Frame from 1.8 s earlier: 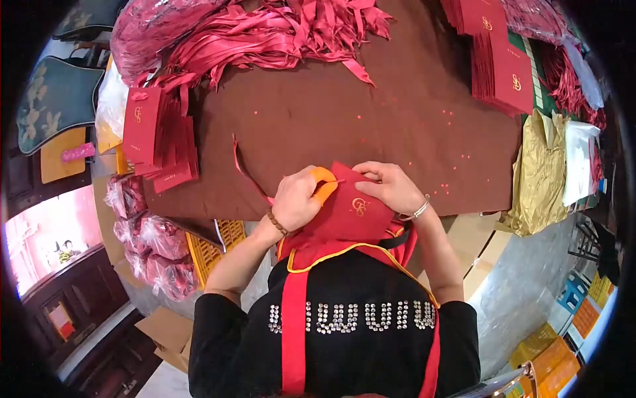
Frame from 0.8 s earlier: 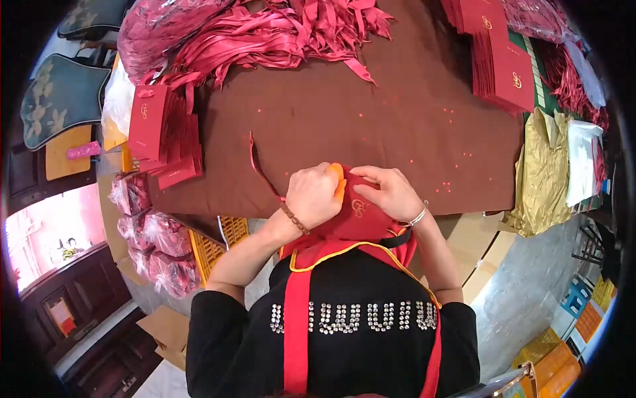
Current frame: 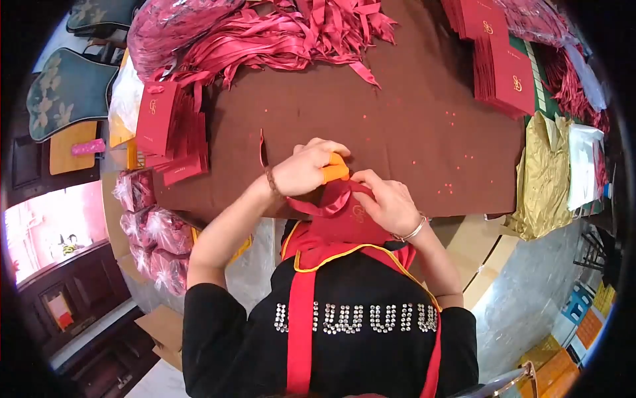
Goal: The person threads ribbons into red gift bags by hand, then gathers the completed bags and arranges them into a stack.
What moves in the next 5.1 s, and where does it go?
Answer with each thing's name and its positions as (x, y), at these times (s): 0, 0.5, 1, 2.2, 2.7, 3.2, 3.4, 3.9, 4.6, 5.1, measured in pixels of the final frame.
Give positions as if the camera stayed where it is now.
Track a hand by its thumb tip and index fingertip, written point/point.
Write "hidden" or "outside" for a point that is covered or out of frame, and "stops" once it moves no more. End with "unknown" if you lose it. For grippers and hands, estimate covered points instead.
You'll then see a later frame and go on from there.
red gift bag with gold logo: (348, 211) (334, 213) (334, 213) (343, 212) (353, 209) (364, 214) (366, 215) (368, 214) (373, 219) (364, 215)
red satin ribbon: (303, 207) (296, 207) (293, 207) (303, 182) (303, 178) (338, 190) (343, 188) (311, 204) (312, 205) (309, 209)
left hand: (338, 167)/(339, 166) (340, 182)/(344, 181) (341, 187)/(344, 190) (338, 132)/(337, 128) (265, 134)/(255, 134) (356, 203)/(366, 197) (359, 214)/(366, 205) (364, 203)/(365, 196) (363, 211)/(360, 206) (365, 220)/(362, 216)
right hand: (357, 194)/(356, 182) (341, 203)/(353, 191) (344, 200)/(353, 191) (352, 196)/(358, 182) (384, 207)/(393, 187) (382, 210)/(395, 195) (389, 211)/(393, 201) (388, 208)/(393, 199) (384, 208)/(389, 203) (382, 214)/(385, 205)

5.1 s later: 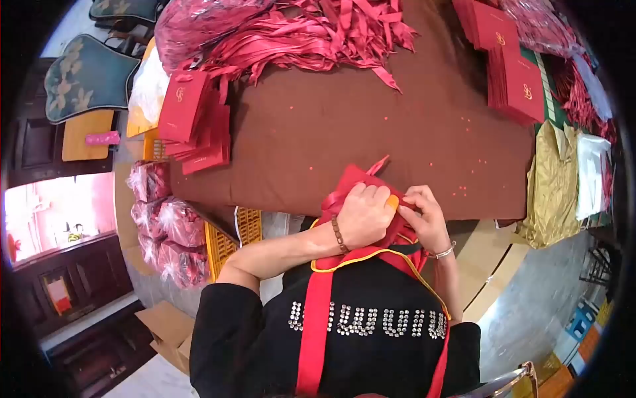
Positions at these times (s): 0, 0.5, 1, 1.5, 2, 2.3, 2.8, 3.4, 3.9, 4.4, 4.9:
red gift bag with gold logo: (383, 211) (378, 211) (367, 224) (358, 221) (353, 230) (354, 230) (352, 227) (352, 224) (361, 211) (459, 172) (400, 163)
red satin ribbon: (330, 202) (330, 197) (373, 162) (332, 216) (337, 227) (339, 229) (346, 227) (349, 228) (361, 188) (498, 162) (433, 141)
left hand: (384, 215)/(381, 211) (386, 219)/(382, 215) (379, 209)/(382, 193) (382, 198)/(379, 197) (371, 206)/(366, 206) (373, 201)/(369, 201) (374, 202)/(366, 201) (375, 176)/(372, 175) (334, 89)/(342, 78) (261, 290)/(260, 284) (347, 139)/(347, 114)
right hand: (400, 211)/(403, 203) (400, 215)/(401, 209) (391, 222)/(394, 208) (379, 217)/(392, 211) (371, 219)/(377, 213) (374, 215)/(380, 209) (380, 218)/(380, 210) (373, 220)/(373, 209) (393, 225)/(403, 206) (481, 200)/(500, 181) (429, 188)/(447, 165)

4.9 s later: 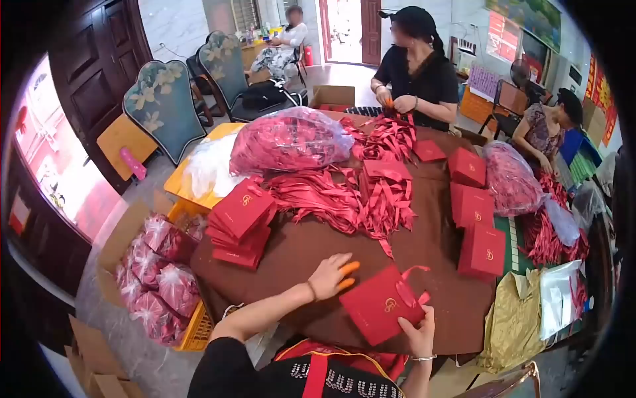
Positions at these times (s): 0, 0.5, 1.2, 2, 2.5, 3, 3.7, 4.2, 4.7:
red gift bag with gold logo: (383, 303) (384, 297) (363, 290) (369, 286) (366, 292) (363, 312) (361, 324) (357, 330) (355, 332)
red satin ribbon: (407, 292) (408, 285) (370, 254) (362, 249) (359, 253) (371, 266) (375, 281) (370, 287) (368, 289)
red satin ribbon: hidden hidden hidden hidden (335, 211) (337, 199) (319, 270) (318, 277) (316, 280)
left hand: (351, 283)/(355, 267) (282, 347)/(294, 340) (347, 276)/(344, 264) (347, 225)/(347, 219) (351, 212)/(346, 209) (352, 198)/(359, 177) (345, 304)/(348, 299) (348, 308)/(350, 305) (345, 309)/(347, 306)
right hand: (399, 320)/(414, 306) (400, 311)/(414, 298) (405, 296)/(409, 288) (372, 280)/(374, 272) (350, 289)/(358, 265) (358, 294)/(364, 281) (369, 301)/(364, 297) (365, 307)/(361, 306) (364, 311)/(360, 309)

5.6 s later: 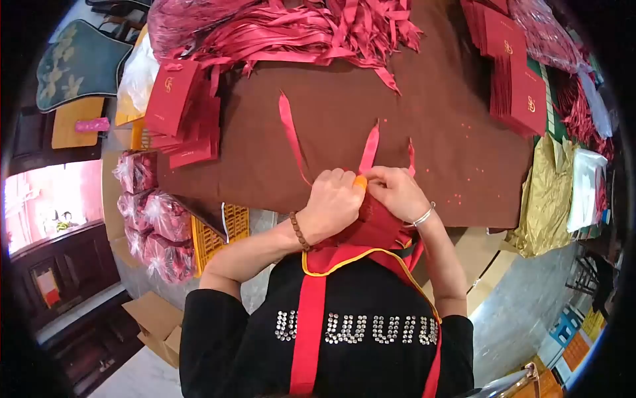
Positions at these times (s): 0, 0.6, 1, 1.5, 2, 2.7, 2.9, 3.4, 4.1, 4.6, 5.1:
red gift bag with gold logo: (370, 215) (361, 217) (352, 217) (349, 213) (351, 213) (365, 214) (365, 214) (368, 215) (374, 213) (376, 217) (379, 220)
red satin ribbon: (371, 149) (374, 155) (376, 157) (383, 170) (374, 166) (406, 171) (408, 171) (414, 184) stops
red satin ribbon: (295, 147) (309, 166) (312, 183) (312, 182) (328, 173) (314, 165) (308, 174) (331, 182) (323, 185) (325, 183) (324, 189)
left hand: (352, 193)/(351, 188) (355, 177)/(356, 175) (348, 185)/(355, 184) (350, 195)/(353, 193) (353, 138)/(353, 137) (279, 112)/(277, 96) (315, 131)/(319, 115) (319, 155)/(328, 146) (370, 201)/(375, 194) (372, 199)/(379, 180) (371, 201)/(384, 175)
right hand: (371, 186)/(367, 178) (367, 202)/(369, 190) (356, 205)/(365, 198) (356, 206)/(362, 199) (354, 200)/(357, 189) (394, 207)/(402, 190) (395, 208)/(403, 194) (405, 211)/(405, 207) (398, 204)/(395, 203) (396, 206)/(393, 203) (396, 210)/(395, 205)

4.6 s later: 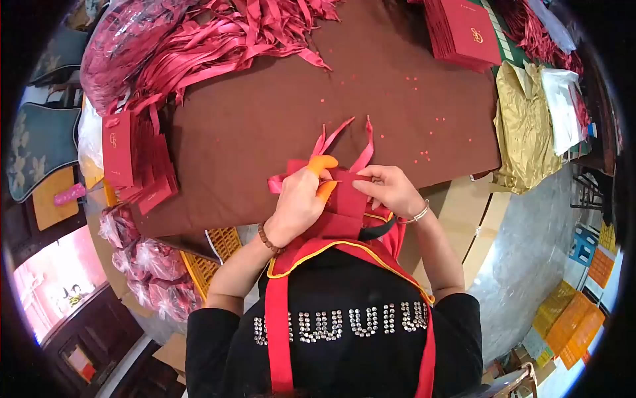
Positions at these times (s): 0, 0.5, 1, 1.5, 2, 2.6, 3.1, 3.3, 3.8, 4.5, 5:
red gift bag with gold logo: (340, 201) (343, 204) (345, 209) (338, 204) (339, 204) (342, 205) (346, 209) (346, 209) (348, 210) (352, 212) (354, 213)
red satin ribbon: (364, 156) (362, 157) (365, 164) (368, 159) (370, 161) (369, 161) (374, 166) stops
red satin ribbon: (276, 184) (277, 191) (280, 195) (293, 188) (274, 192) (276, 191) (281, 186) (281, 186) (282, 191) stops
left hand: (329, 184)/(330, 164) (328, 187)/(333, 157) (340, 195)/(348, 172) (326, 190)/(328, 182) (331, 192)/(333, 182) (332, 192)/(333, 185) (336, 193)/(342, 184) (335, 190)/(339, 183) (341, 193)/(342, 186) (341, 199)/(341, 191) (341, 200)/(342, 191)
right hand: (356, 185)/(355, 182) (357, 189)/(355, 183) (360, 201)/(358, 191) (359, 190)/(359, 184) (364, 182)/(359, 182) (358, 190)/(357, 183) (365, 192)/(358, 189) stops

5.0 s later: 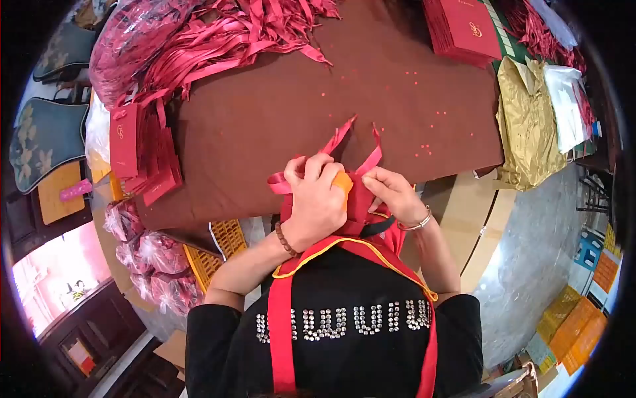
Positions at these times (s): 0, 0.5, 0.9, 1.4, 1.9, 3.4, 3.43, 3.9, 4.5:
red gift bag with gold logo: (353, 204) (343, 212) (327, 210) (322, 211) (311, 205) (315, 201) (314, 201) (304, 201) (315, 130)
red satin ribbon: (372, 160) (367, 161) (363, 160) (358, 160) (351, 158) (358, 151) (357, 151) (345, 154) (373, 83)
red satin ribbon: (277, 183) (278, 189) (308, 202) (308, 202) (300, 205) (306, 197) (306, 197) (305, 181) (349, 102)
left hand: (340, 191)/(341, 181) (347, 196)/(343, 183) (341, 177)/(345, 162) (335, 177)/(342, 160) (327, 141)/(334, 129) (342, 150)/(338, 152) (342, 149)/(338, 152) (330, 107)/(325, 108) (278, 149)/(281, 118)
right hand: (367, 179)/(359, 184) (358, 195)/(358, 185) (353, 195)/(353, 186) (346, 195)/(346, 187) (341, 194)/(342, 184) (334, 205)/(346, 165) (332, 207)/(346, 164) (329, 216)/(330, 163) (353, 137)/(382, 100)

